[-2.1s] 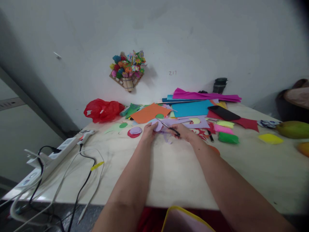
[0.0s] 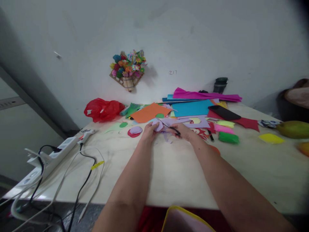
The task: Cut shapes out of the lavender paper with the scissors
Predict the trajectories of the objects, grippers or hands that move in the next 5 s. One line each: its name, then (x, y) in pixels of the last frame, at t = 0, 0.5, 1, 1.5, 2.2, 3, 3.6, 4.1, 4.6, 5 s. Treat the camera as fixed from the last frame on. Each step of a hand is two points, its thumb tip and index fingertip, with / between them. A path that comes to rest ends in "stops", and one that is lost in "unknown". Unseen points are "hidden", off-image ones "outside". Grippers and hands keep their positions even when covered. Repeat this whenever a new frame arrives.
black-handled scissors: (170, 128) (171, 128) (171, 128) (171, 127) (173, 120) (173, 120) (170, 127) stops
lavender paper circle: (158, 125) (157, 125) (158, 125) (158, 125) (162, 120) (162, 124) (158, 125) stops
right hand: (164, 130)/(170, 132) (164, 131)/(170, 132) (164, 130)/(170, 132) (164, 130)/(171, 132) (166, 125)/(168, 121) (165, 124)/(168, 121) (166, 130)/(169, 131) (164, 130)/(168, 132) (166, 131)/(168, 131) (166, 131)/(168, 131)

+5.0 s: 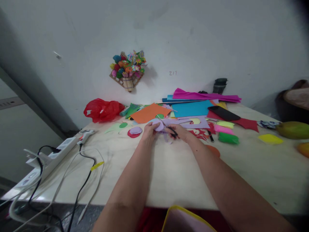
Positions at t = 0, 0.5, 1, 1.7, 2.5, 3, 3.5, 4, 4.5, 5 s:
black-handled scissors: (169, 128) (169, 128) (170, 128) (170, 127) (171, 127) (174, 125) (175, 121) (172, 124) (174, 121) (177, 118)
lavender paper circle: (158, 126) (158, 126) (157, 125) (159, 123) (156, 121) (136, 122) (132, 130) stops
lavender paper scrap: (165, 134) (165, 134) (165, 134) (165, 134) (165, 134) (165, 134) (166, 126) (166, 125) (168, 121) (170, 121)
left hand: (161, 123)/(158, 122) (161, 123)/(157, 122) (160, 123)/(157, 121) (160, 121)/(157, 122) (158, 119)/(155, 120) (133, 121)/(133, 122) (155, 124)/(153, 126) (162, 127)/(160, 128) (164, 121)/(161, 125) (167, 123)/(164, 127)
right hand: (166, 131)/(168, 132) (166, 130)/(168, 131) (165, 130)/(169, 132) (164, 129)/(170, 131) (164, 129)/(169, 131) (166, 126)/(170, 126) (171, 127)/(172, 123) (172, 128)/(172, 125) unknown

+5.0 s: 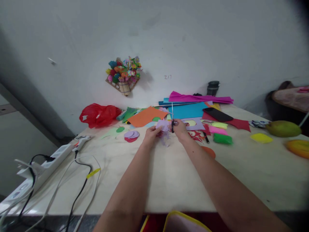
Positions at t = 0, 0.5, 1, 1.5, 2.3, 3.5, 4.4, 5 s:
black-handled scissors: (173, 121) (167, 126) (166, 130) stops
lavender paper scrap: (163, 126) (156, 126) (155, 126) stops
left hand: (164, 127)/(161, 130) (160, 126)/(158, 127) (159, 125)/(157, 126) stops
right hand: (166, 123)/(170, 121) (161, 128)/(165, 128) (160, 131)/(164, 133) (160, 133)/(165, 135) (160, 133)/(165, 135) (161, 134)/(166, 135) stops

